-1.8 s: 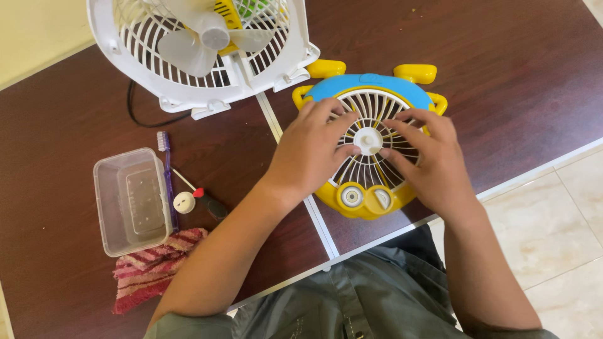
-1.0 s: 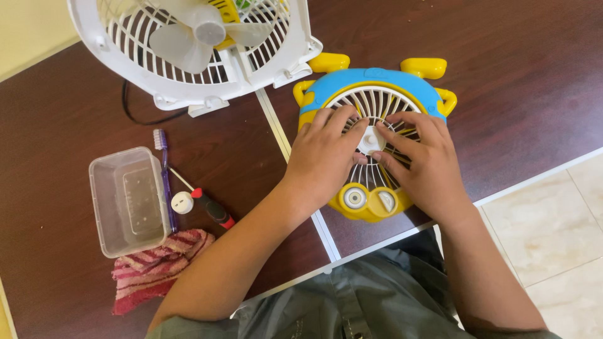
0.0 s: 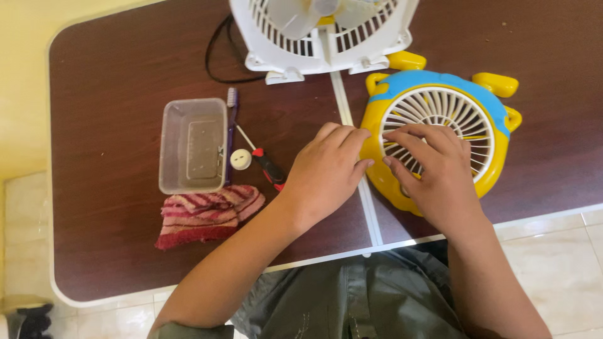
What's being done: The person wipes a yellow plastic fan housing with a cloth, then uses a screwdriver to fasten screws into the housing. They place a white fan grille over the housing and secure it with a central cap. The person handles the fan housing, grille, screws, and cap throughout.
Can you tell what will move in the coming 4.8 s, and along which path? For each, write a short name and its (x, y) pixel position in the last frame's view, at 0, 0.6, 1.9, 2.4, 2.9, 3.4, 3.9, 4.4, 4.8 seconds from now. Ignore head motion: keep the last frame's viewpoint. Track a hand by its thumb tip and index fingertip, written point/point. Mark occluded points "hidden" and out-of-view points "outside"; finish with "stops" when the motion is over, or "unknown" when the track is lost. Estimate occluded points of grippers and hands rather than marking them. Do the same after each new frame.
small round white cap: (241, 159) (241, 159) (256, 161) (303, 153) (370, 155) (432, 139) (435, 146) (436, 148) (434, 151)
left hand: (368, 165)/(367, 136) (276, 178)/(266, 155) (239, 170)/(228, 152) (295, 166)/(286, 140) (366, 166)/(365, 136) (438, 148)/(444, 120) (441, 152)/(450, 127) (440, 156)/(451, 128) (435, 161)/(451, 132)
right hand: (387, 162)/(388, 137) (287, 183)/(280, 158) (264, 172)/(254, 151) (317, 167)/(310, 151) (392, 165)/(390, 150) (474, 123)/(472, 118) (465, 129)/(466, 117) (493, 131)/(516, 105) (495, 126)/(511, 103)

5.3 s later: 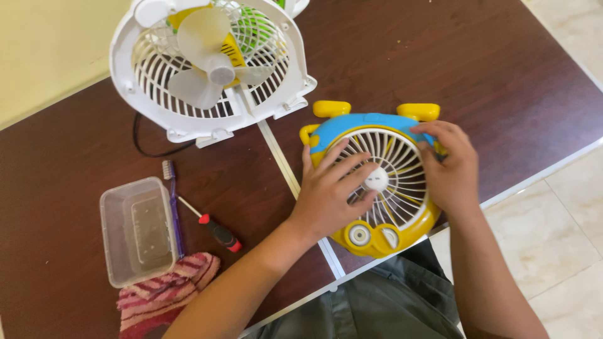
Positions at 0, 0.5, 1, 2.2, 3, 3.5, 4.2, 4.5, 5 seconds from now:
small round white cap: (376, 180) (343, 194) (324, 197) (325, 198) (321, 200) (319, 197) stops
yellow and blue fan housing: (374, 181) (345, 194) (327, 196) stops
round white fan grille: (375, 180) (344, 193) (326, 195) stops
left hand: (375, 194)/(378, 166) (343, 209)/(342, 185) (319, 213)/(325, 186) (323, 211)/(322, 189) (308, 209)/(307, 178) (320, 212)/(312, 181) (323, 211)/(314, 180) stops
right hand: (421, 143)/(417, 128) (393, 152)/(387, 146) (339, 180)/(333, 170) (334, 198)/(336, 188) (340, 188)/(342, 188) (348, 183)/(338, 184) (348, 183)/(346, 191) (346, 185)/(346, 197) (340, 194)/(326, 177)

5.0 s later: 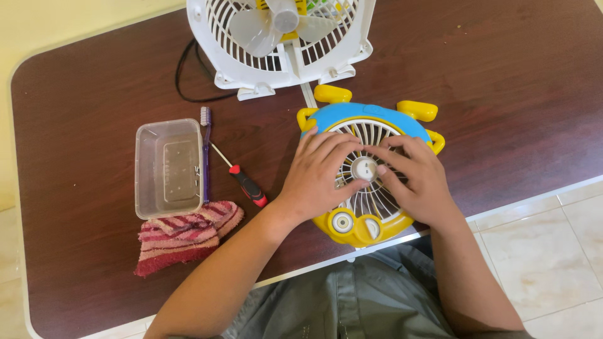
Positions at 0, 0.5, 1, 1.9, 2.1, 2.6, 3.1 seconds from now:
left hand: (365, 186)/(359, 148) (361, 184)/(355, 150) (362, 182)/(354, 147) (344, 162)/(349, 147) (345, 163)/(351, 147) (352, 164)/(351, 145) (354, 165)/(352, 148)
right hand: (383, 171)/(373, 153) (385, 172)/(377, 156) (373, 184)/(370, 157) (357, 191)/(361, 156) (355, 185)/(368, 162) (359, 189)/(367, 158) (364, 188)/(360, 159)

